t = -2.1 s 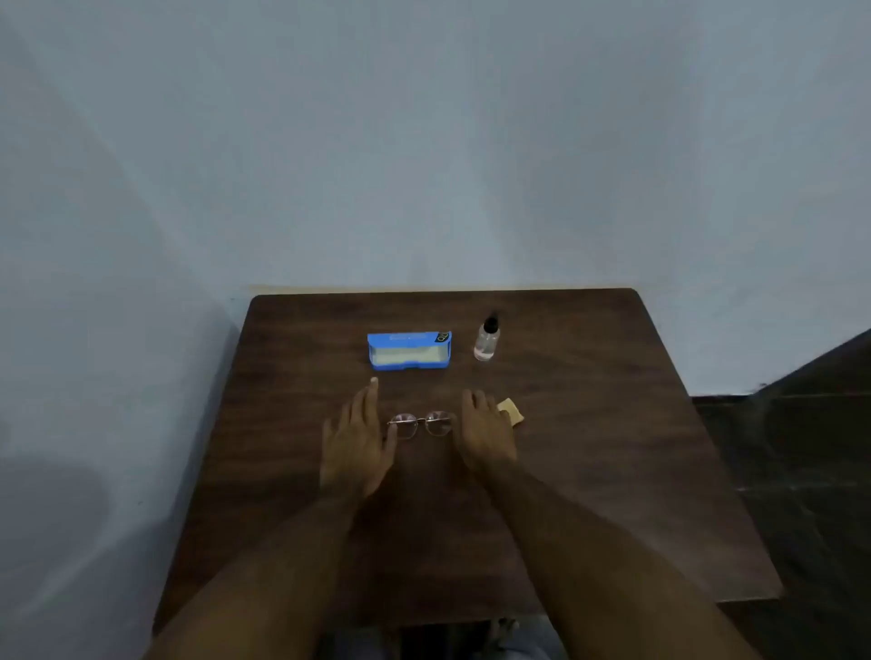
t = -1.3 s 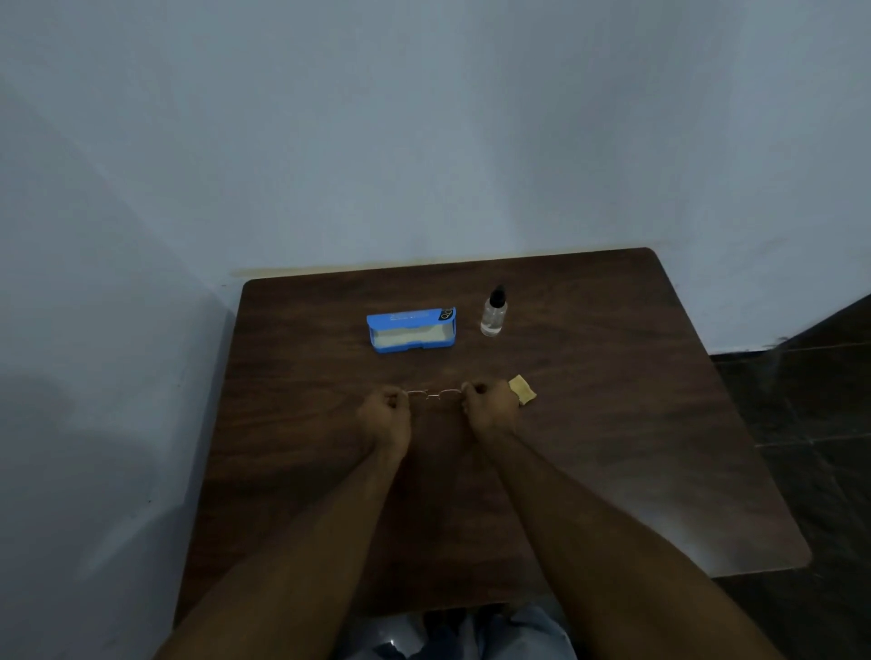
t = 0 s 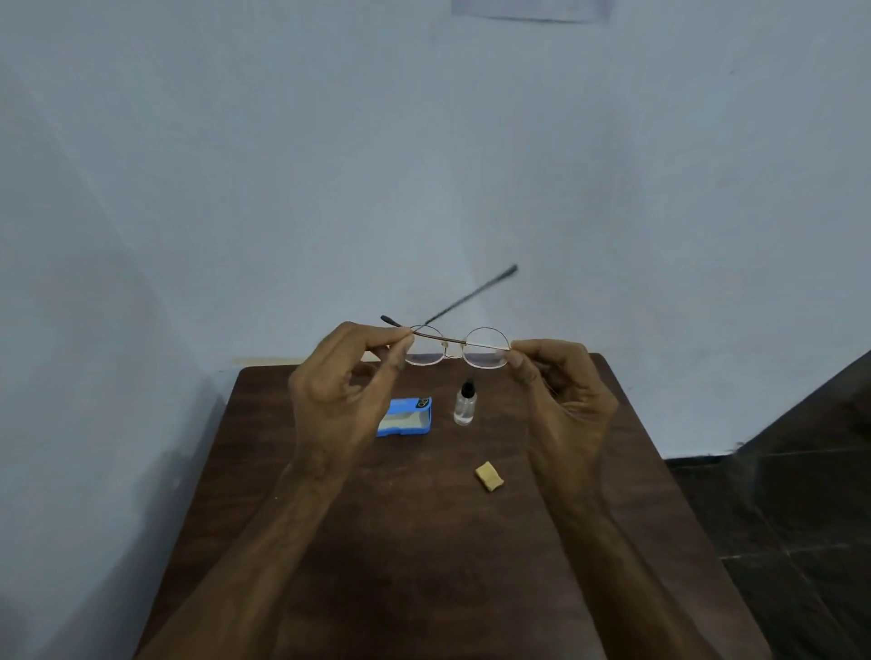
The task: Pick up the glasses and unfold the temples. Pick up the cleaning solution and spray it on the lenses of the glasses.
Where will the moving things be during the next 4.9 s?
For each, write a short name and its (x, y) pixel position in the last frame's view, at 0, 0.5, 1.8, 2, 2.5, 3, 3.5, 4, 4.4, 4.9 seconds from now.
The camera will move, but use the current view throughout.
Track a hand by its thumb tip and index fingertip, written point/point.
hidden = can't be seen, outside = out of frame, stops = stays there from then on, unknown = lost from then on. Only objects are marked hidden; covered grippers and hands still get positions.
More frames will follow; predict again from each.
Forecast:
thin pink-rimmed glasses: (455, 347) (445, 352) (408, 334) (403, 320) (424, 310) (416, 325) (408, 338) (398, 336) (384, 336) (415, 356)
clear spray bottle with black cap: (465, 404) (465, 404) (465, 404) (465, 404) (465, 404) (465, 404) (465, 404) (461, 401) (462, 388) (464, 430)
left hand: (399, 342)/(393, 336) (385, 339)/(377, 330) (342, 298)/(331, 275) (333, 295)/(344, 285) (352, 315)/(366, 298) (359, 330)/(367, 321) (357, 346)/(362, 340) (348, 345)/(353, 339) (333, 346)/(338, 339) (365, 362)/(368, 356)
right hand: (515, 359)/(521, 352) (504, 368)/(504, 357) (496, 289)/(509, 264) (487, 284)/(481, 275) (491, 290)/(486, 287) (511, 318)/(503, 311) (472, 401)/(477, 385) (453, 402)/(464, 386) (462, 368)/(485, 338) (456, 409)/(457, 347)

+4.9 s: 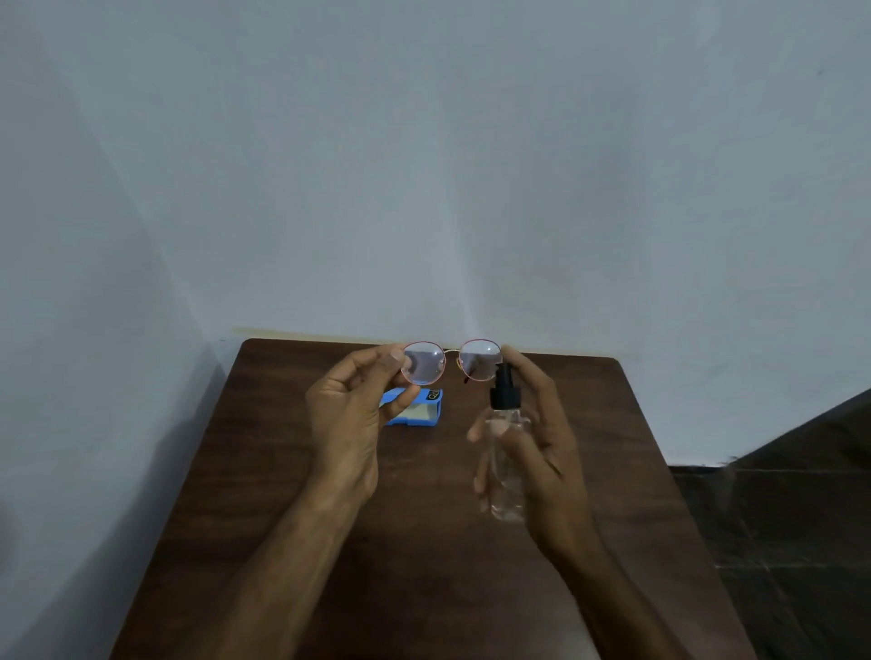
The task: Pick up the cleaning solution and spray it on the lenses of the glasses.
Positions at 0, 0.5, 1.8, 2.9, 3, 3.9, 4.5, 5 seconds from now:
thin pink-rimmed glasses: (452, 358) (457, 370) (453, 366) (446, 379) (443, 385) (440, 399) (453, 410) (442, 425)
clear spray bottle with black cap: (508, 449) (485, 440) (531, 408) (549, 440) (545, 440) (549, 455) (548, 463) (548, 463)
left hand: (395, 358)/(399, 351) (397, 373)/(398, 364) (396, 366)/(397, 358) (395, 381)/(397, 373) (394, 388)/(396, 381) (391, 402)/(393, 394) (403, 413)/(406, 406) (393, 430)/(399, 425)
right hand: (497, 423)/(504, 355) (466, 427)/(464, 366) (518, 402)/(529, 348) (531, 430)/(559, 418) (530, 431)/(556, 419) (524, 451)/(560, 429) (508, 518)/(516, 514) (493, 486)/(497, 483)

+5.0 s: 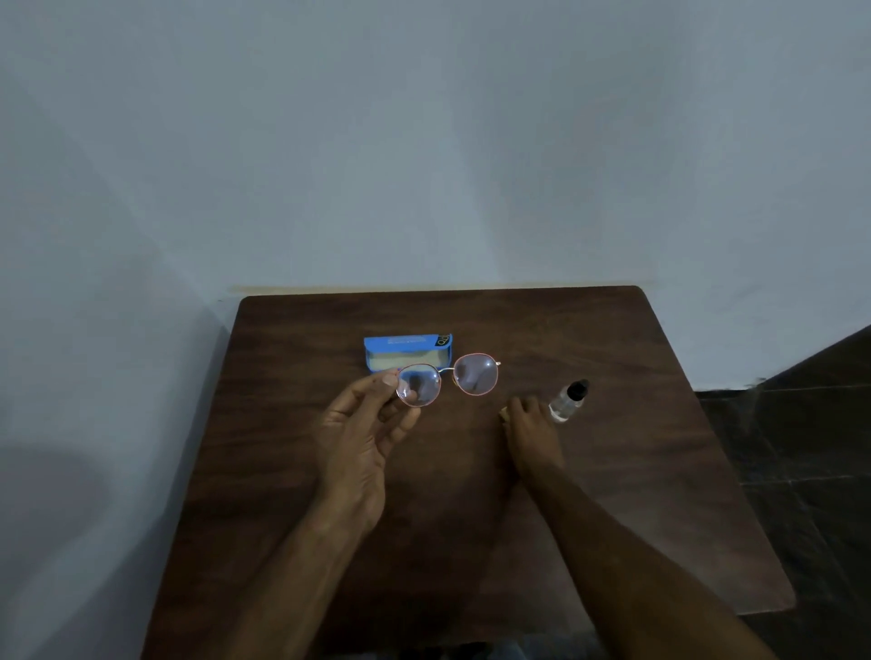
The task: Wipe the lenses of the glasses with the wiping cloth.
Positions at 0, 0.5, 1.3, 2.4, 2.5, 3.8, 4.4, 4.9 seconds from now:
thin pink-rimmed glasses: (448, 374) (439, 365) (487, 316) (561, 237) (581, 227) (670, 206) (651, 213) (473, 147)
folded yellow wiping cloth: (506, 415) (490, 409) (461, 327) (542, 262) (537, 245) (612, 289) (566, 259) (421, 229)
left hand: (394, 383)/(400, 377) (386, 376)/(389, 370) (427, 348)/(429, 337) (480, 295)/(477, 279) (498, 287)/(497, 271) (576, 264)/(585, 252) (547, 277)/(557, 259) (367, 225)/(369, 200)
right hand: (510, 428)/(515, 425) (493, 414)/(492, 395) (471, 345)/(473, 329) (568, 288)/(562, 274) (568, 272)/(562, 247) (643, 308)/(634, 280) (609, 276)/(602, 238) (459, 264)/(452, 222)

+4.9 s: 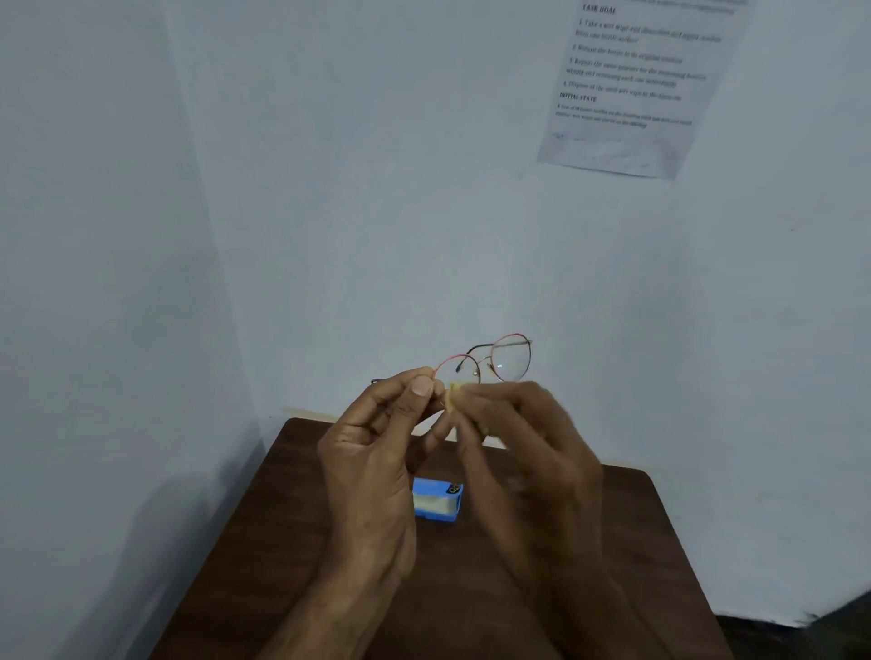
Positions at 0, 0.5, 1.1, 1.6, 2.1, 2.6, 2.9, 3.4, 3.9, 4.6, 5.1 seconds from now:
thin pink-rimmed glasses: (485, 363) (441, 337) (423, 342) (432, 348) (432, 348) (435, 365) (436, 364) (473, 350) (502, 352) (510, 339) (519, 344)
folded yellow wiping cloth: (452, 399) (405, 378) (380, 354) (414, 360) (423, 349) (476, 346) (485, 358) (487, 346) (538, 327) (518, 353) (549, 320)
left hand: (424, 393)/(427, 379) (375, 370)/(382, 355) (364, 373)/(374, 357) (369, 376)/(381, 365) (364, 373)/(378, 364) (368, 380)/(378, 366) (371, 381)/(381, 368) (405, 367)/(413, 357) (439, 371)/(443, 359) (449, 361)/(453, 352) (459, 363)/(463, 356)
right hand: (470, 421)/(469, 398) (421, 400)/(421, 383) (393, 374)/(394, 355) (430, 377)/(428, 362) (440, 373)/(436, 356) (489, 368)/(488, 351) (498, 378)/(494, 360) (503, 369)/(500, 349) (552, 345)/(549, 327) (537, 368)/(532, 354) (564, 335)/(560, 317)

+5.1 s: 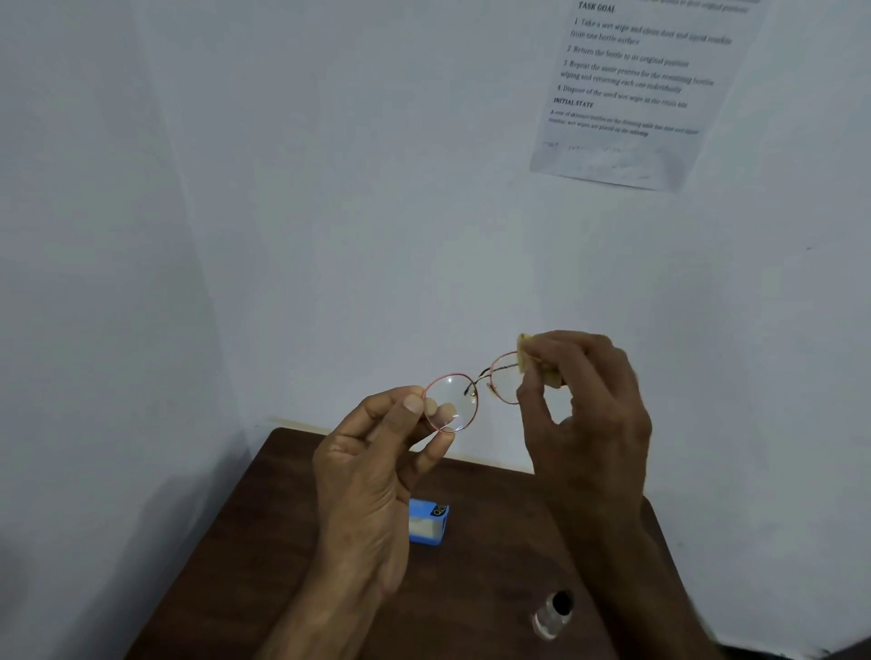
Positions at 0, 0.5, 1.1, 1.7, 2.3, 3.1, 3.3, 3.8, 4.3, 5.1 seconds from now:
thin pink-rimmed glasses: (485, 382) (485, 391) (449, 377) (429, 380) (422, 365) (422, 361) (432, 374) (443, 378) (458, 379) (458, 376)
folded yellow wiping cloth: (524, 352) (520, 379) (500, 372) (457, 360) (381, 398) (415, 371) (451, 361) (511, 347) (424, 373) (403, 402)
left hand: (414, 403)/(423, 393) (414, 410)/(421, 397) (372, 400)/(388, 386) (352, 401)/(371, 386) (352, 390)/(368, 379) (347, 401)/(364, 389) (353, 406)/(371, 388) (362, 415)/(381, 394) (384, 412)/(399, 398) (384, 409)/(399, 393)
right hand: (540, 370)/(536, 350) (540, 399)/(535, 382) (513, 395)/(509, 376) (474, 385)/(469, 361) (392, 428)/(392, 414) (426, 400)/(422, 386) (469, 382)/(466, 368) (528, 367)/(524, 349) (442, 406)/(435, 389) (417, 428)/(416, 414)

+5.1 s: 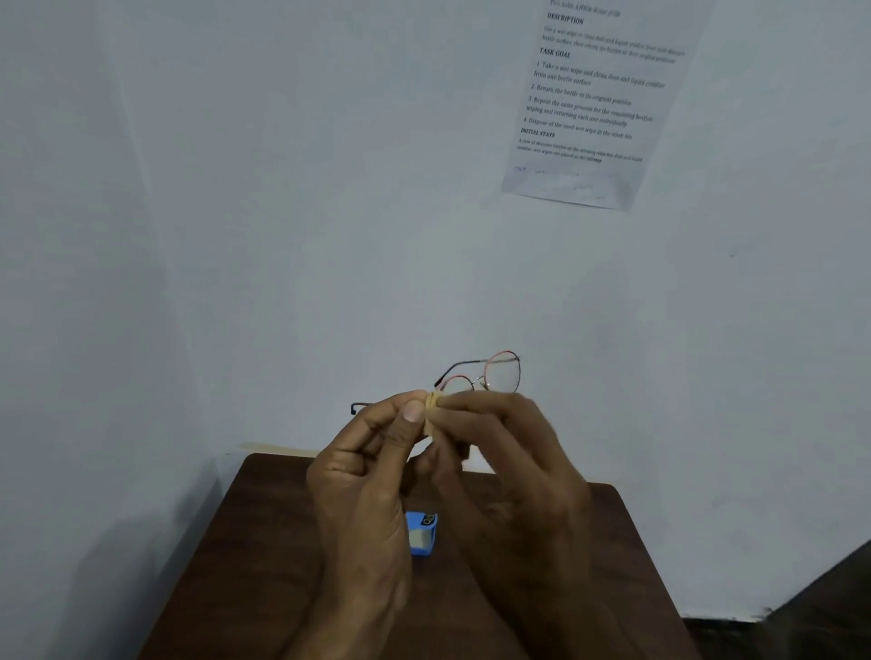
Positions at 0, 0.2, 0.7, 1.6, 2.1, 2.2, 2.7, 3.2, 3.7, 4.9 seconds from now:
folded yellow wiping cloth: (433, 408) (472, 381) (461, 406) (498, 370) (486, 373) (490, 371) (508, 363) (513, 386) (509, 384) (423, 426)
left hand: (415, 417)/(423, 401) (430, 419)/(434, 406) (438, 422)/(440, 407) (413, 427)/(416, 410) (402, 425)/(405, 402) (402, 424)/(410, 406) (403, 426)/(410, 408) (407, 423)/(404, 400) (414, 423)/(410, 402) (405, 410)/(409, 395)
right hand: (448, 431)/(446, 418) (484, 395)/(485, 383) (475, 420)/(478, 412) (519, 382)/(513, 377) (509, 387)/(504, 376) (515, 381)/(510, 371) (529, 377)/(527, 363) (529, 403)/(527, 391) (526, 399)/(527, 389) (441, 456)/(440, 434)

